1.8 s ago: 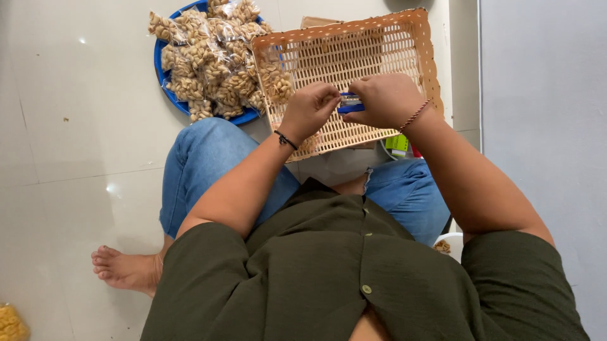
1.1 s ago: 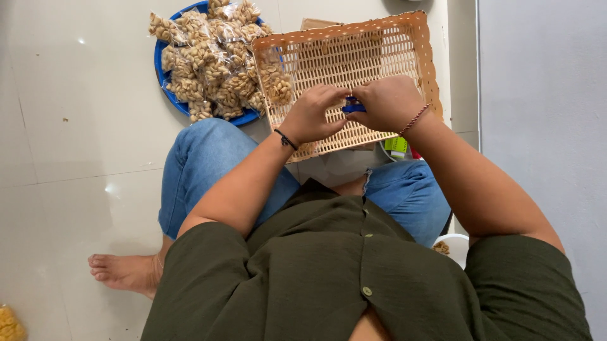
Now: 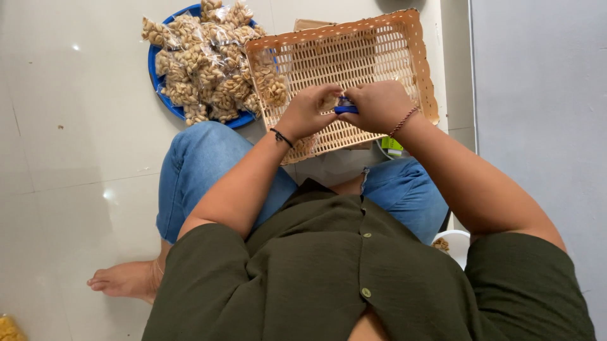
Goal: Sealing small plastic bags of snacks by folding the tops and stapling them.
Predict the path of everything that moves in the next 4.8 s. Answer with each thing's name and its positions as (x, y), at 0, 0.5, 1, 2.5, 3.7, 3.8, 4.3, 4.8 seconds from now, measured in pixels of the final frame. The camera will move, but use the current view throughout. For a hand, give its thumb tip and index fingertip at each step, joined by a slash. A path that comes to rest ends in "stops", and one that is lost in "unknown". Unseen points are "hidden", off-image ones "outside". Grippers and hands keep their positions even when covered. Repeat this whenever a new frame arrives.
blue stapler: (347, 106) (353, 96) (358, 98) (353, 118) (349, 119) (350, 115) (362, 118) (358, 118)
small clear snack bag: (330, 101) (324, 103) (329, 112) stops
left hand: (341, 117)/(342, 91) (331, 104)/(332, 90) (334, 102)/(334, 97) (337, 127)/(348, 104) (348, 134)/(343, 114) (350, 130)/(348, 106) (339, 108)/(344, 105) (342, 116)/(343, 112)
right hand: (344, 118)/(351, 101) (337, 110)/(350, 89) (341, 109)/(353, 95) (347, 131)/(349, 111) (344, 130)/(355, 118) (345, 124)/(358, 113) (353, 131)/(365, 112) (348, 133)/(358, 112)

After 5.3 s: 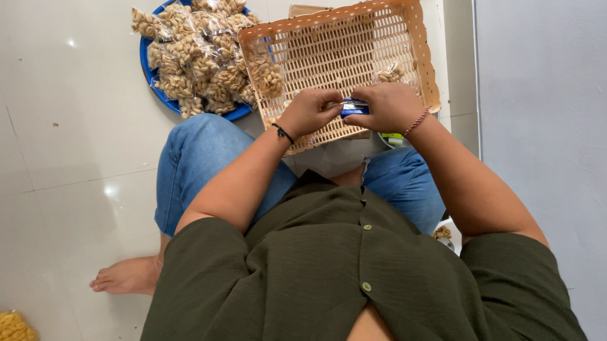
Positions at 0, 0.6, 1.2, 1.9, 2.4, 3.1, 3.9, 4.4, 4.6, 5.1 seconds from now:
blue stapler: (356, 108) (355, 107) (351, 107) (349, 108) (347, 104) (347, 125) stops
small clear snack bag: (332, 105) (331, 107) (334, 110) (333, 109) (332, 104) (323, 86) (338, 85) (337, 89) (338, 90) (329, 97)
left hand: (340, 110)/(342, 105) (341, 109)/(342, 107) (349, 126)/(344, 98) (347, 123)/(345, 103) (340, 116)/(343, 100) (329, 81)/(319, 68) (339, 90)/(335, 85) (338, 91)/(331, 89) (350, 105)/(331, 80) (331, 97)/(330, 86)
right hand: (347, 123)/(356, 103) (346, 123)/(354, 104) (347, 120)/(354, 103) (346, 120)/(349, 102) (342, 115)/(345, 100) (327, 105)/(329, 87) (341, 92)/(344, 92) (334, 97)/(343, 100) (332, 99)/(346, 91) (330, 110)/(336, 109)

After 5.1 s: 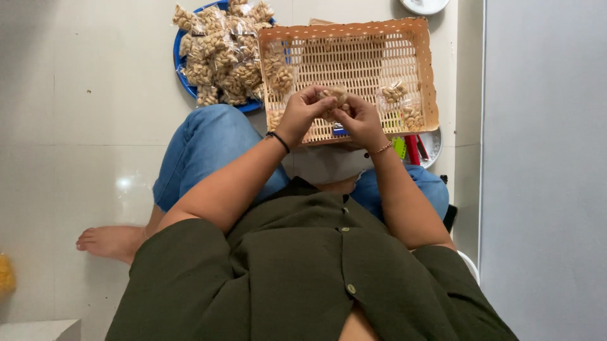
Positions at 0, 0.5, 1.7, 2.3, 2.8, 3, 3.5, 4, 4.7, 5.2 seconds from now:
small clear snack bag: (333, 99) (332, 104) (329, 94) (323, 81) (229, 47) (239, 46) (240, 57) stops
small clear snack bag: (281, 78) (281, 78) (281, 78) (281, 78) (281, 78) (281, 78) (281, 78) (281, 78) (285, 78) (307, 76)
left hand: (335, 98)/(336, 88) (330, 103)/(326, 99) (336, 102)/(332, 95) (325, 88)/(323, 81) (239, 54)/(233, 46) (239, 57)/(232, 39) (246, 57)/(233, 42) (250, 44)/(241, 29) (264, 47)/(261, 35) (321, 93)/(322, 75)
right hand: (332, 109)/(338, 110) (329, 111)/(338, 115) (329, 112)/(337, 116) (330, 116)/(333, 102) (342, 113)/(339, 105) (348, 107)/(347, 102) (406, 89)/(405, 84) (356, 104)/(357, 98) (295, 80)/(296, 81) (319, 82)/(321, 81)

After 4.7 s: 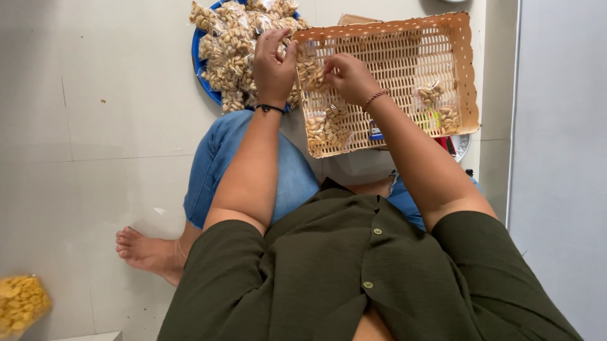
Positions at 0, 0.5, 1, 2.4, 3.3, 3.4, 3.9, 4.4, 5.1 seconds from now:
blue stapler: (377, 133) (377, 133) (377, 133) (377, 133) (377, 133) (377, 133) (383, 127) (370, 105) (377, 91)
small clear snack bag: (316, 77) (350, 79) (367, 99) (367, 101) (363, 104) (362, 104) (342, 86) (336, 79) (352, 87)
left hand: (292, 43)/(290, 30) (360, 94)/(360, 74) (374, 111)/(370, 91) (371, 93)/(369, 90) (370, 98)/(366, 94) (366, 97)/(364, 95) (354, 83)/(350, 80) (350, 79)/(349, 73) (359, 86)/(354, 93)
right hand: (324, 77)/(325, 79) (360, 84)/(362, 82) (377, 102)/(382, 88) (380, 96)/(379, 94) (378, 96)/(378, 96) (376, 98)/(376, 98) (380, 135)/(381, 118) (367, 121)/(375, 96) (364, 109)/(380, 83)

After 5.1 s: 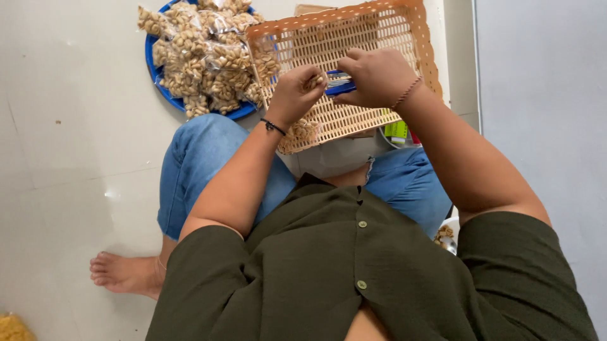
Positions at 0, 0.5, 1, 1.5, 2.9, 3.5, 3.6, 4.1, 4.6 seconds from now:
blue stapler: (340, 83) (346, 87) (347, 88) (348, 89) (347, 95) (351, 96) (353, 91) (345, 80) (347, 76)
small clear snack bag: (316, 82) (321, 85) (324, 88) (326, 90) (325, 93) (325, 90) (325, 88) (319, 89) (324, 94)
left hand: (323, 80)/(319, 88) (331, 83)/(328, 86) (329, 87)/(328, 90) (329, 91)/(327, 92) (343, 108)/(338, 91) (336, 93)/(338, 86) (332, 90)/(336, 85) (326, 89)/(332, 88) (330, 81)/(330, 79)
right hand: (332, 103)/(344, 74) (338, 106)/(348, 79) (338, 105)/(349, 83) (341, 105)/(353, 86) (343, 110)/(347, 91) (345, 111)/(352, 92) (343, 108)/(353, 89) (329, 97)/(337, 77) (330, 87)/(341, 77)

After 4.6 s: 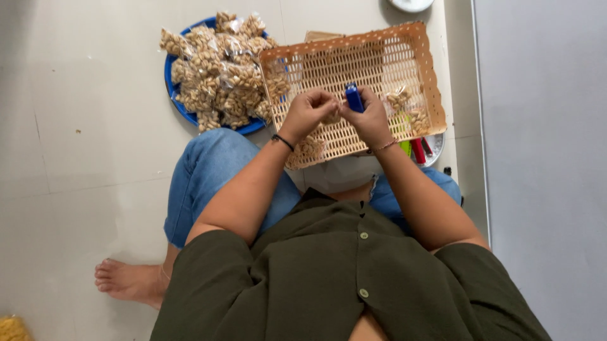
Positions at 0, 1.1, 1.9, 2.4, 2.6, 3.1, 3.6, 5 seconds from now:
blue stapler: (354, 99) (354, 118) stops
left hand: (337, 102)/(338, 100) (342, 109)/(344, 107) (343, 108)/(346, 109) (356, 137)/(352, 107) (353, 129)/(351, 107) (349, 123)/(350, 110) (342, 109)/(347, 105) (340, 119)/(344, 115)
right hand: (337, 107)/(347, 99) (344, 133)/(355, 113) (347, 129)/(357, 110) (354, 131)/(362, 113) (352, 130)/(364, 114) (349, 127)/(362, 118) (349, 135)/(363, 117) (346, 132)/(359, 112)

